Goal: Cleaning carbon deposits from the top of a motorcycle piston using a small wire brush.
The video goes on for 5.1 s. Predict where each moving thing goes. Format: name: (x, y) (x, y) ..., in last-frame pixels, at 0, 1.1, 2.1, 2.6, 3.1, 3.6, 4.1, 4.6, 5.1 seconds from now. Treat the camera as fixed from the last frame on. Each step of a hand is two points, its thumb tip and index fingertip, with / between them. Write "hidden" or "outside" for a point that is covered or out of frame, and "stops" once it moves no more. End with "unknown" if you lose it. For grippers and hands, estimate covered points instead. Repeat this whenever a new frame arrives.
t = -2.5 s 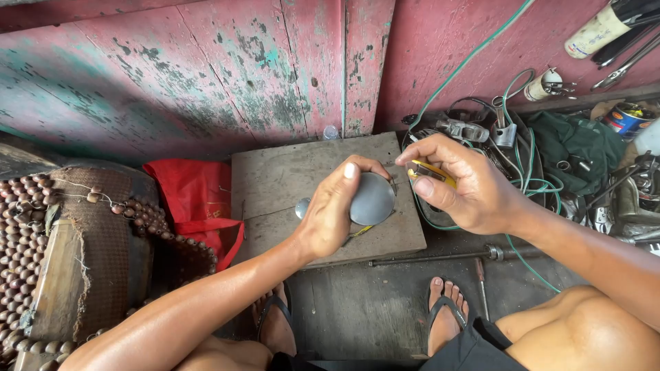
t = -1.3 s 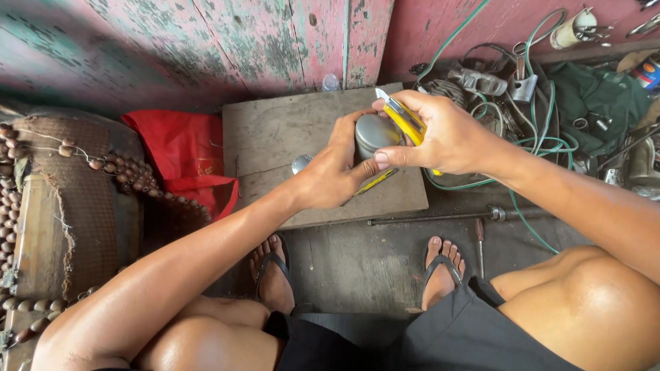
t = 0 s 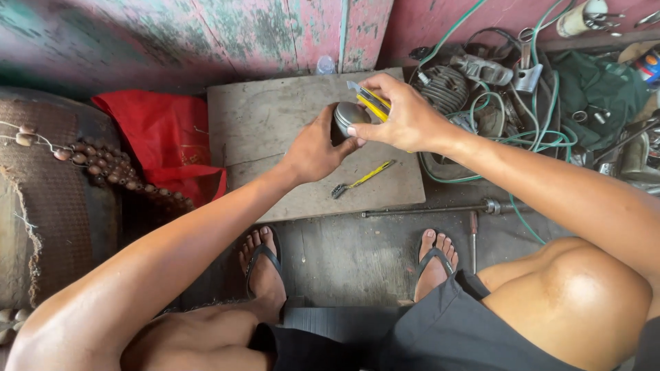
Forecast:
smooth-topped metal piston: (350, 121) (353, 145) (353, 145) (353, 145) (353, 145) (356, 146) (376, 140) (391, 166) (443, 183)
yellow utility knife: (372, 103) (393, 132) (399, 143) stops
small yellow-handled wire brush: (366, 177) (366, 177) (357, 178) (370, 168) (403, 140) (409, 124) (480, 108) (521, 127) (541, 164)
left hand: (366, 140)/(341, 107) (293, 165)/(288, 146) (286, 170)/(295, 143) (271, 158)/(285, 135) (325, 147)/(321, 130) (350, 161)/(347, 136) (379, 165)/(363, 130) (391, 196)/(384, 145) (446, 212)/(444, 156)
right hand: (353, 131)/(362, 85) (386, 143)/(394, 123) (376, 179)/(377, 173) (386, 172)/(386, 174) (417, 152)/(416, 141) (423, 134)/(423, 127) (485, 110)/(478, 102) (513, 121)/(518, 113) (511, 159)/(522, 153)

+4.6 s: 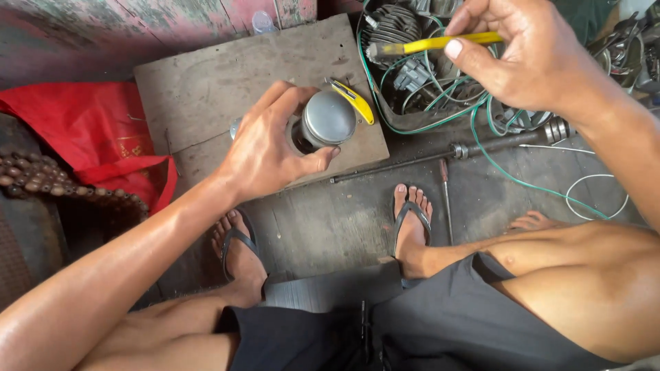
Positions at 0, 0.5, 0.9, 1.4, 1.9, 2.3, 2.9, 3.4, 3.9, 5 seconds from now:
smooth-topped metal piston: (326, 121) (382, 130) (382, 136) (397, 146) (415, 145) (419, 142) (400, 190) (410, 182) (414, 173) (390, 157)
small yellow-handled wire brush: (431, 44) (431, 94) (434, 96) (455, 108) (476, 113) (486, 105) (448, 192) (472, 178) (481, 155) (449, 132)
left hand: (331, 153)/(316, 98) (387, 161)/(380, 100) (383, 169)/(380, 107) (396, 179)/(399, 117) (414, 178)/(423, 113) (412, 173)/(425, 112) (384, 211)/(417, 165) (401, 208)/(424, 157) (413, 207)/(424, 150) (393, 191)/(394, 124)
right hand: (449, 48)/(453, 37) (449, 91)/(459, 82) (458, 92)/(465, 87) (481, 102)/(489, 102) (507, 105)/(516, 111) (522, 102)/(524, 107) (485, 195)/(498, 192) (509, 179)/(521, 178) (516, 154)/(526, 152) (486, 125)/(482, 131)

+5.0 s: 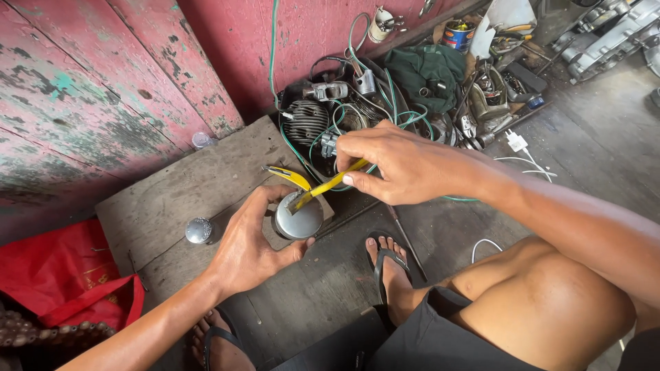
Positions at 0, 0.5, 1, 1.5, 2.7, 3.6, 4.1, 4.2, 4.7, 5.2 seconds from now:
smooth-topped metal piston: (298, 216) (305, 229) (314, 228) (313, 223) (320, 220) (318, 211) (299, 214) (296, 214) (270, 230) (241, 236)
small yellow-handled wire brush: (329, 185) (349, 200) (351, 192) (345, 196) (344, 181) (341, 166) (329, 177) (326, 161) (305, 177) (292, 186)
left hand: (310, 243)/(294, 191) (313, 256)/(302, 206) (322, 255)/(312, 206) (325, 250)/(311, 200) (334, 248)/(312, 198) (330, 240)/(307, 190) (315, 244)/(292, 200) (312, 243)/(285, 198) (289, 258)/(258, 211) (261, 266)/(231, 220)
right hand: (350, 173)/(349, 177) (371, 188)/(369, 195) (370, 180)/(372, 186) (365, 185)/(366, 188) (368, 171)/(370, 177) (355, 158)/(363, 157) (339, 168)/(347, 167) (341, 154)/(342, 151) (314, 169)/(316, 165) (299, 176)/(301, 174)

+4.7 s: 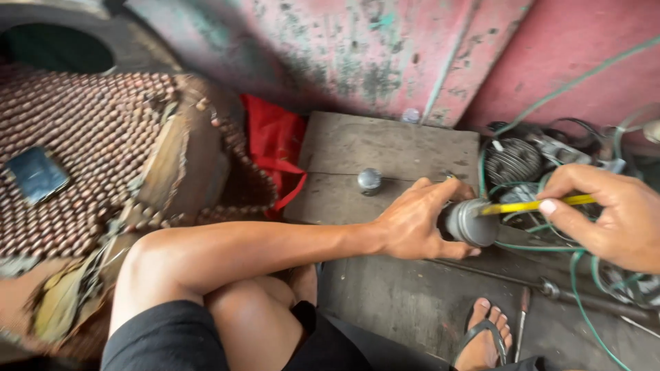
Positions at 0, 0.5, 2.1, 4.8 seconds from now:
smooth-topped metal piston: (471, 223) (444, 209) (461, 156) outside
small yellow-handled wire brush: (526, 206) (501, 204) (557, 155) outside
left hand: (473, 255)/(469, 201) (446, 241)/(440, 191) (468, 193)/(452, 138) outside
right hand: (544, 205)/(548, 203) (519, 201)/(518, 200) (589, 164)/(583, 156) outside

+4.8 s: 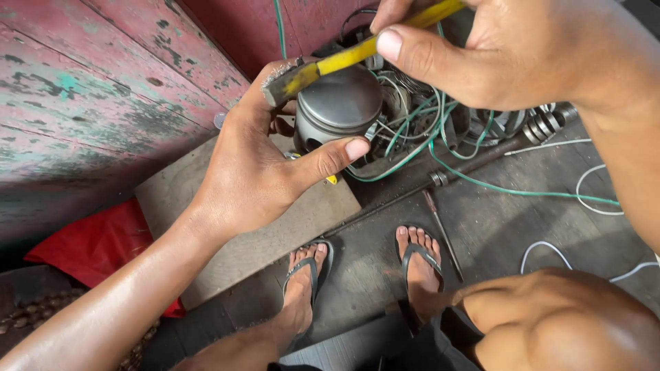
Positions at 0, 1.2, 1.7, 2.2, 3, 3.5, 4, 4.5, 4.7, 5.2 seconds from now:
smooth-topped metal piston: (338, 105) (335, 112) (335, 116) (359, 137) (461, 231) (395, 189) (376, 181) (369, 179) (372, 186) (344, 167)
small yellow-handled wire brush: (351, 56) (332, 85) (330, 90) hidden hidden (460, 130) (437, 113) (458, 113) (460, 116) (379, 139)
left hand: (364, 143)/(336, 83) (259, 339)/(253, 353) unknown
right hand: (380, 39)/(376, 29) (341, 118)/(334, 86) (341, 123)/(334, 95) unknown

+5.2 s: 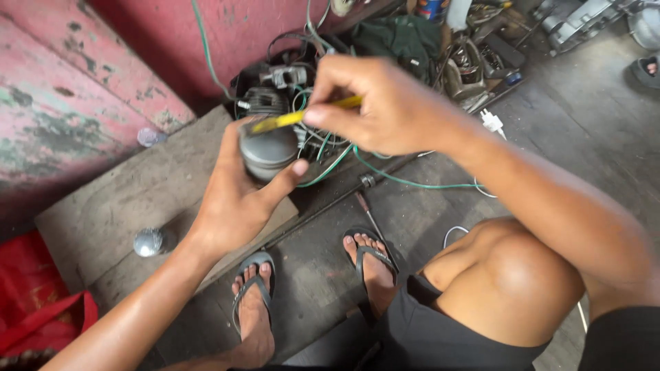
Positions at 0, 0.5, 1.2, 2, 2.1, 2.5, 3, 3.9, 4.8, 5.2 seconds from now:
smooth-topped metal piston: (269, 150) (247, 157) (243, 181) (240, 180) (247, 179) (260, 173) (264, 172) stops
small yellow-handled wire brush: (294, 117) (289, 133) (279, 154) (269, 157) (275, 151) (295, 133) (297, 144) (296, 148) (297, 149) (303, 136)
left hand: (302, 164)/(271, 123) (283, 171)/(252, 133) (277, 196)/(247, 158) (278, 193)/(244, 158) (283, 191)/(250, 157) (296, 186)/(264, 151) (303, 186)/(267, 145) (303, 189)/(267, 147) (306, 190)/(271, 149) (305, 192)/(271, 151)
right hand: (308, 115)/(321, 113) (300, 133)/(319, 128) (290, 154)/(304, 147) (282, 157)/(295, 150) (286, 152)/(299, 146) (307, 134)/(321, 131) (316, 137)/(322, 142) (314, 135)/(325, 146) (316, 137)/(325, 148) (318, 128)/(330, 132)

